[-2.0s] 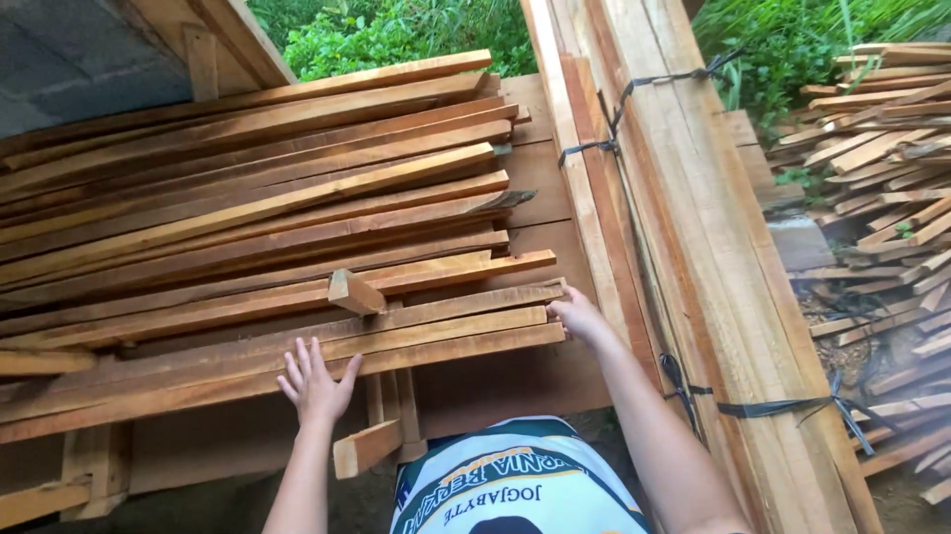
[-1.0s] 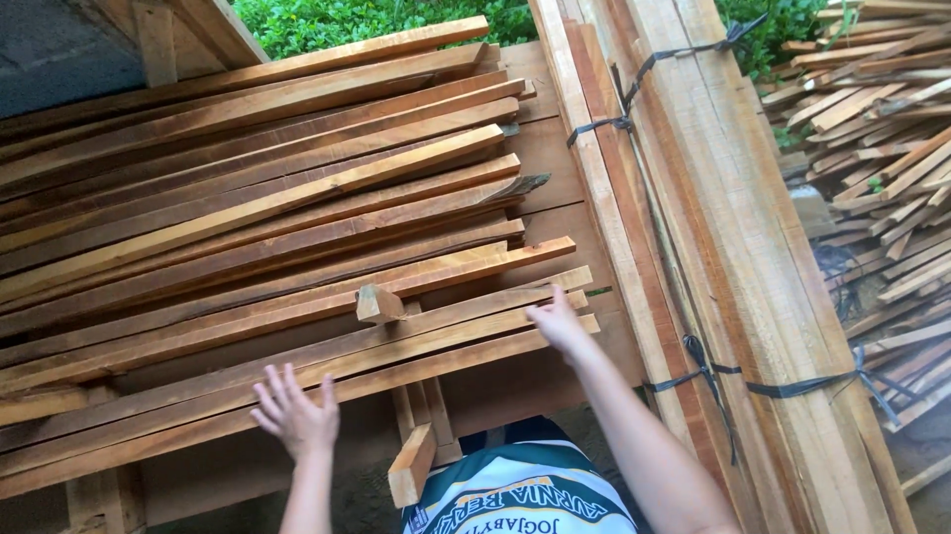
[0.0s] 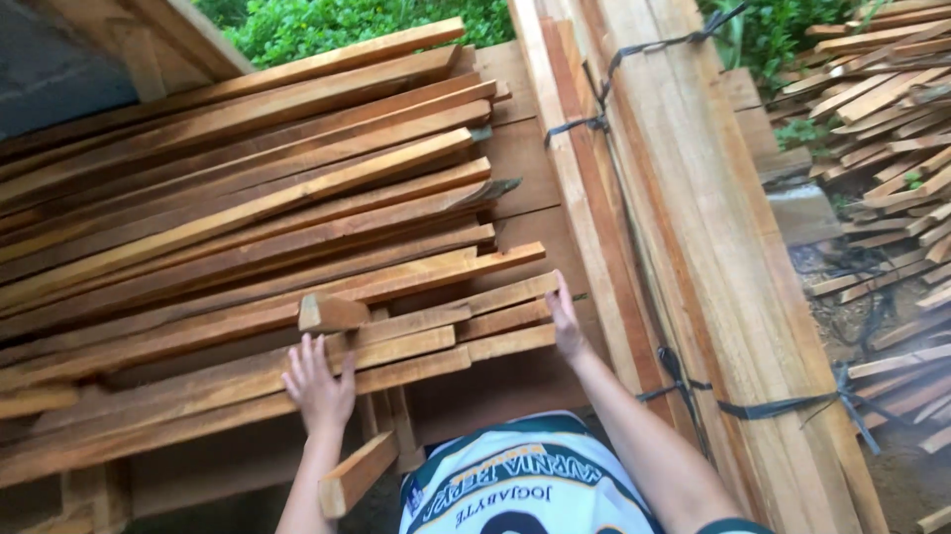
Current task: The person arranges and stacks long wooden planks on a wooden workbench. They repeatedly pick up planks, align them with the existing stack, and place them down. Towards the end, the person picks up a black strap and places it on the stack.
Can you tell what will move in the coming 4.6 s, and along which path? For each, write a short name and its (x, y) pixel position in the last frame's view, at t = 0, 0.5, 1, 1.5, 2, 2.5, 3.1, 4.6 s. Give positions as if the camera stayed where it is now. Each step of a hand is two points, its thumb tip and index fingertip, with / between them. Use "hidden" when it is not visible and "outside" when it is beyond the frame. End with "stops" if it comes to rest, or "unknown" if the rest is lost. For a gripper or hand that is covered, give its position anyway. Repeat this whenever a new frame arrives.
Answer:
bundle of long wooden planks: (238, 392) (242, 380) (228, 387) stops
left hand: (353, 356)/(321, 338) (303, 352)/(269, 347) (291, 350)/(258, 349) (303, 343)/(267, 340) (293, 342)/(261, 343) (301, 341)/(266, 336) stops
right hand: (550, 289)/(558, 268) (489, 314)/(510, 275) (509, 290)/(531, 274) (519, 290)/(518, 292) (529, 259)/(506, 279) (526, 269)/(501, 286) (541, 270)/(526, 286) (472, 305)/(471, 283)

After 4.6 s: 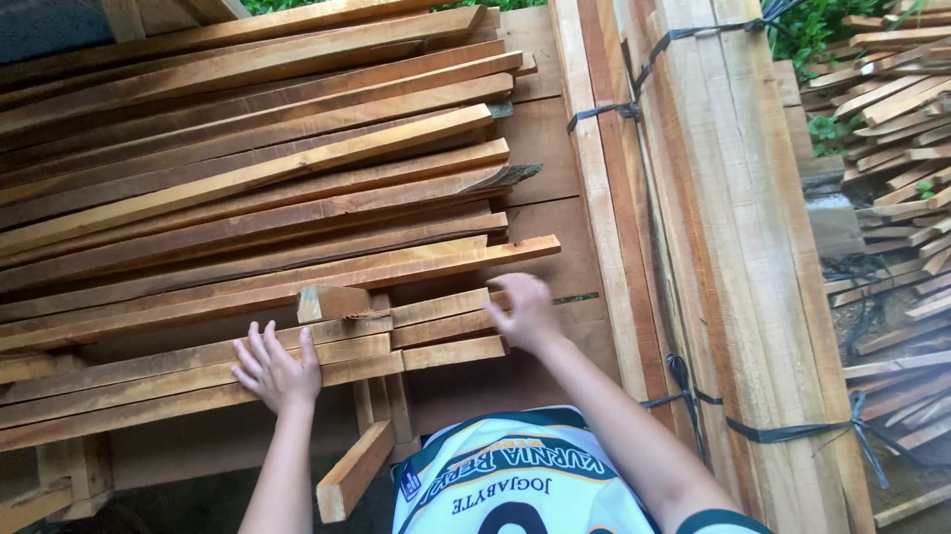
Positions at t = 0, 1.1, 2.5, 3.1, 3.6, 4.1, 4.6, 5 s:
right hand: (486, 305)/(487, 282) (576, 232)/(556, 248) (530, 262)/(521, 274) (538, 259)/(525, 275) (528, 253)/(510, 267) (536, 288)/(533, 298) (497, 308)/(498, 308) (500, 305)/(511, 305)

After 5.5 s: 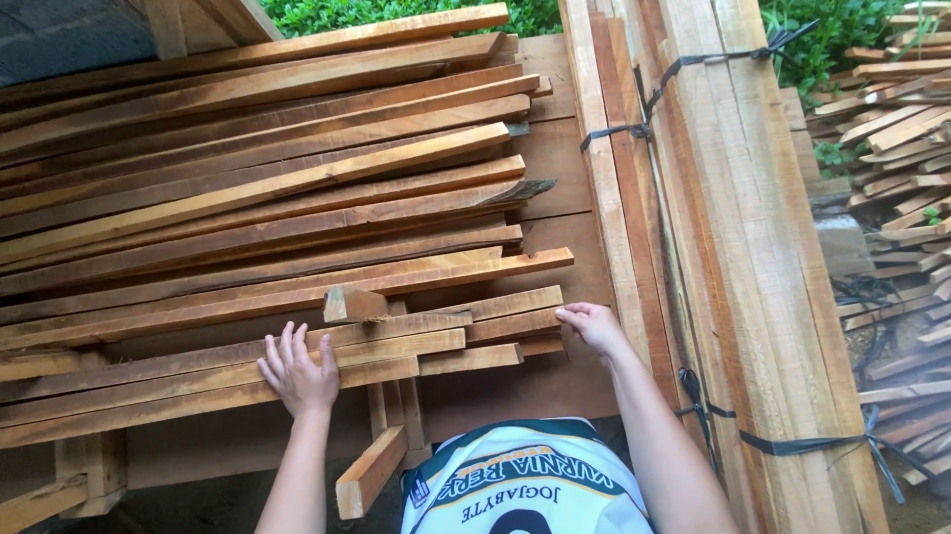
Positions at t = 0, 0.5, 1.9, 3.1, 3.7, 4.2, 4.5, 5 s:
bundle of long wooden planks: (233, 381) (224, 377) (244, 378) (248, 374) (254, 363) (252, 365) (238, 369) (235, 372)
left hand: (329, 339)/(306, 327) (328, 338)/(300, 323) (464, 359)/(453, 327) (536, 357)/(533, 335) (531, 360)/(516, 288) (538, 354)/(517, 291) (459, 304)/(451, 284) (474, 322)/(454, 298)
right hand: (558, 313)/(562, 311) (560, 272)/(530, 281) (505, 356)/(505, 356) (557, 336)/(553, 331) (555, 287)/(540, 283) (547, 294)/(550, 279) (483, 319)/(471, 294) (476, 322)/(471, 297)

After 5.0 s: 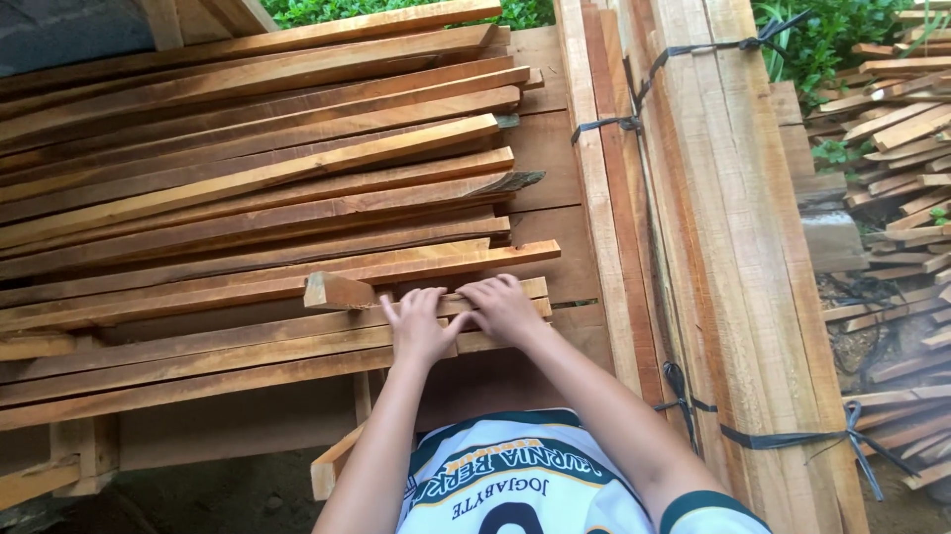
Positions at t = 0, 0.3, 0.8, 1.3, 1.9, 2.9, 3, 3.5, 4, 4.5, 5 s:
bundle of long wooden planks: (223, 360) (230, 359) (240, 349) (235, 356) (222, 373) (241, 364) (237, 361) (240, 352) stops
left hand: (464, 316)/(445, 292) (501, 316)/(494, 286) (513, 310)/(511, 285) (468, 297)/(472, 282) (442, 375)/(421, 322) (493, 368)/(492, 300) (493, 365)/(493, 298) stops
right hand: (466, 316)/(461, 291) (540, 304)/(532, 277) (543, 265)/(525, 282) (495, 306)/(505, 298) (450, 367)/(441, 321) (553, 257)/(538, 277) (539, 260)/(528, 283) (533, 271)/(520, 281) (569, 266)/(544, 276) (561, 274)/(532, 275) (555, 272)/(533, 268)

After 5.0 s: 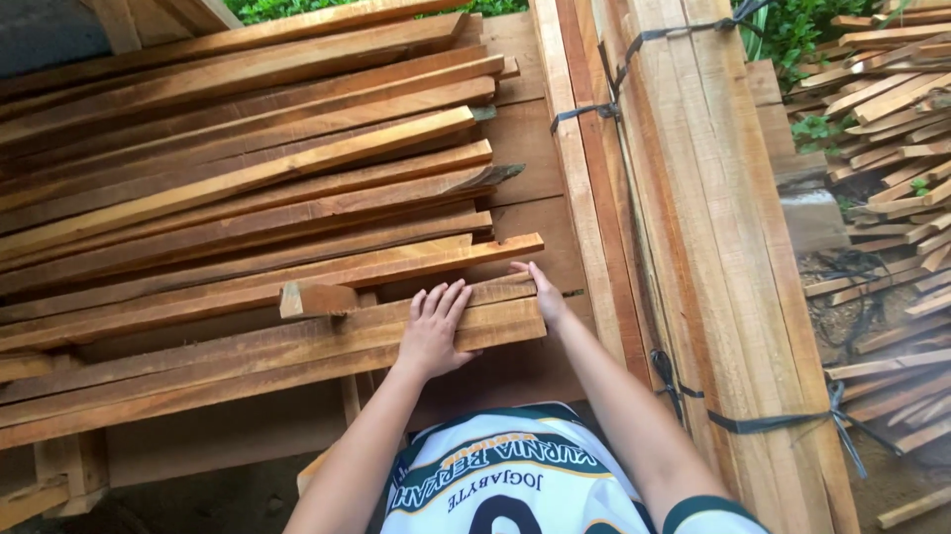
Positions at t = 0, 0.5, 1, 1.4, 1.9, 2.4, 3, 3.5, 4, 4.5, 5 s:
bundle of long wooden planks: (211, 368) (207, 391) (197, 395) (204, 385) (193, 384) (178, 394) (174, 391) (165, 402) (159, 399) (159, 397) (127, 404)
left hand: (475, 357)/(468, 287) (471, 354)/(452, 289) (298, 405)/(264, 341) (241, 406)/(229, 342) (231, 401)/(229, 335) (194, 428)/(174, 356) (180, 430)/(169, 361) (192, 426)/(165, 375) (176, 441)/(147, 431) (144, 399)/(191, 411) (101, 410)/(160, 407)
right hand: (531, 264)/(510, 261) (489, 287)/(488, 275) (353, 394)/(362, 334) (379, 388)/(370, 329) (346, 378)/(361, 327) (197, 433)/(209, 360) (182, 433)/(176, 359) (185, 432)/(161, 366) (147, 441)/(168, 355) (184, 409)/(229, 367) (136, 407)/(197, 375)

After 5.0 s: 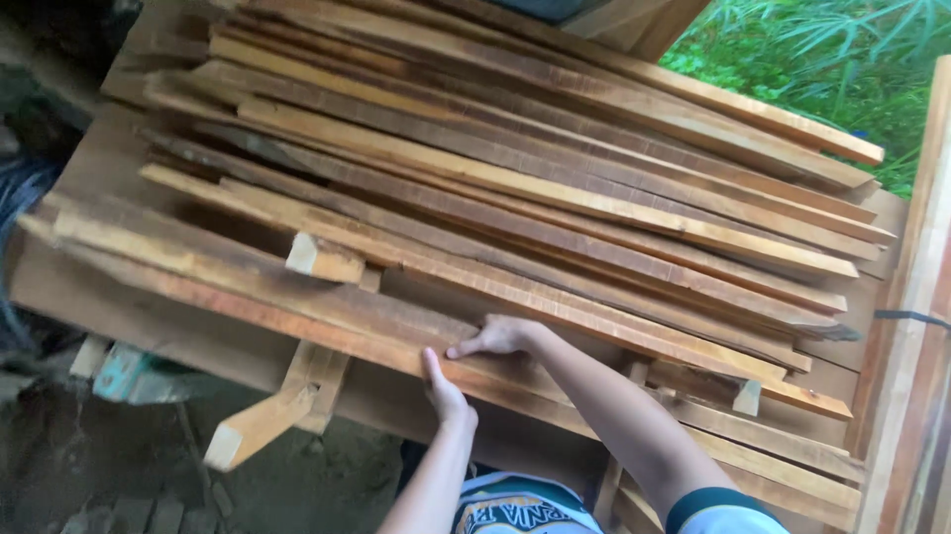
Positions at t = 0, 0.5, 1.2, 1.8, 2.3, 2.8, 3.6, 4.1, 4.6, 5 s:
bundle of long wooden planks: (423, 341) (433, 349) (400, 327) (410, 330) (400, 326) (383, 322) (426, 338) (443, 354) (455, 358) (435, 350)
left hand: (426, 343)/(432, 354) (419, 343)/(429, 349) (220, 341)/(262, 332) (245, 329)/(284, 305) (235, 327)/(276, 302) (205, 305)/(253, 281) (360, 451)/(354, 452) (442, 384)/(475, 329) (441, 386)/(476, 336) (425, 366)/(448, 334)
right hand: (451, 358)/(475, 343) (447, 351)/(471, 338) (268, 299)/(283, 251) (228, 244)/(285, 266) (218, 238)/(262, 255) (224, 257)/(283, 260) (444, 384)/(470, 316) (488, 413)/(508, 342) (480, 411)/(507, 341) (424, 389)/(442, 330)

